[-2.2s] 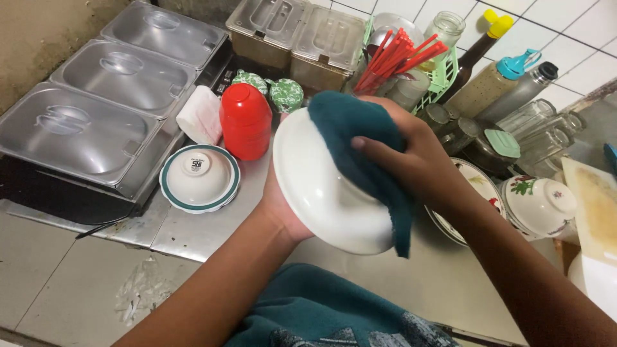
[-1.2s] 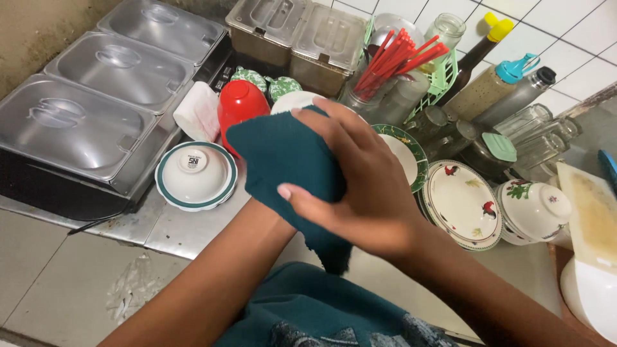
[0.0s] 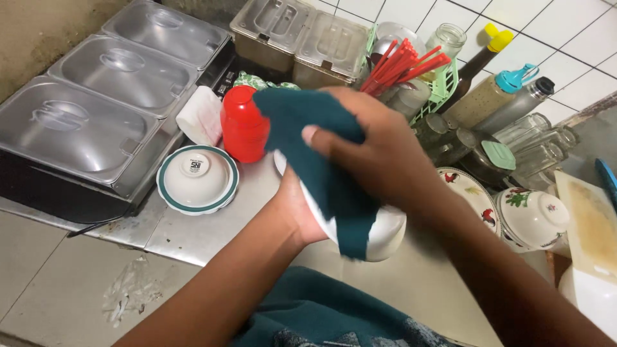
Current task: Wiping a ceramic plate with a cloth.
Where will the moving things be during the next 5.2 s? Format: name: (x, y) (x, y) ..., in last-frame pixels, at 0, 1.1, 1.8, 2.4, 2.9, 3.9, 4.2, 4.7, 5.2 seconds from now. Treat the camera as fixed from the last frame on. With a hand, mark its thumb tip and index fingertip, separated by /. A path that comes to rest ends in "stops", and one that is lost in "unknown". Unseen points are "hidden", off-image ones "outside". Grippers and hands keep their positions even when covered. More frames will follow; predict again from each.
white ceramic plate with rooster pattern: (342, 198) (322, 167) (322, 177) (348, 185) (383, 160) (313, 163) (320, 194) (310, 171) (321, 182)
dark teal cloth: (323, 159) (354, 170) (379, 167) (431, 174) (450, 159) (328, 210) (322, 180) (307, 196) (327, 194)
left hand: (319, 123)/(373, 131) (301, 114)/(341, 107) (236, 102)/(338, 103) (279, 99)/(374, 119) (294, 129)/(346, 146) (278, 132)/(348, 154) (294, 126)/(321, 131) (274, 131)/(307, 135) (282, 125)/(337, 129)
right hand: (311, 137)/(310, 101) (366, 164)/(364, 123) (382, 139)/(369, 135) (433, 141)/(409, 146) (462, 126)/(444, 122) (322, 233)/(323, 181) (332, 164)/(344, 99) (305, 214)/(301, 137) (329, 220)/(320, 155)

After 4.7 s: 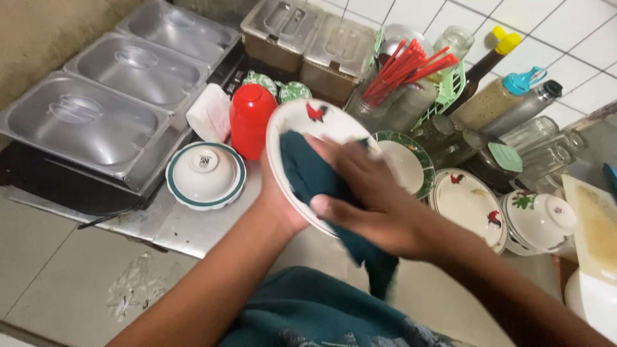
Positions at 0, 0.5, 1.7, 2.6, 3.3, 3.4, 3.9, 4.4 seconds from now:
white ceramic plate with rooster pattern: (323, 166) (334, 177) (363, 187) (345, 205) (351, 202) (344, 190) (367, 212) (354, 180)
dark teal cloth: (323, 188) (341, 187) (299, 177) (350, 179) (346, 166) (351, 169) (363, 175) (372, 170)
left hand: (289, 126)/(322, 131) (298, 121)/(351, 125) (326, 167)/(341, 140) (309, 135)/(365, 142) (333, 147)/(378, 156) (313, 131)/(373, 139) (349, 151)/(394, 170) (320, 124)/(386, 134)
right hand: (321, 204)/(317, 131) (343, 212)/(335, 150) (317, 178)/(307, 114) (337, 139)/(334, 120) (328, 138)/(331, 106) (334, 134)/(340, 107) (346, 149)/(346, 114) (361, 138)/(371, 117)

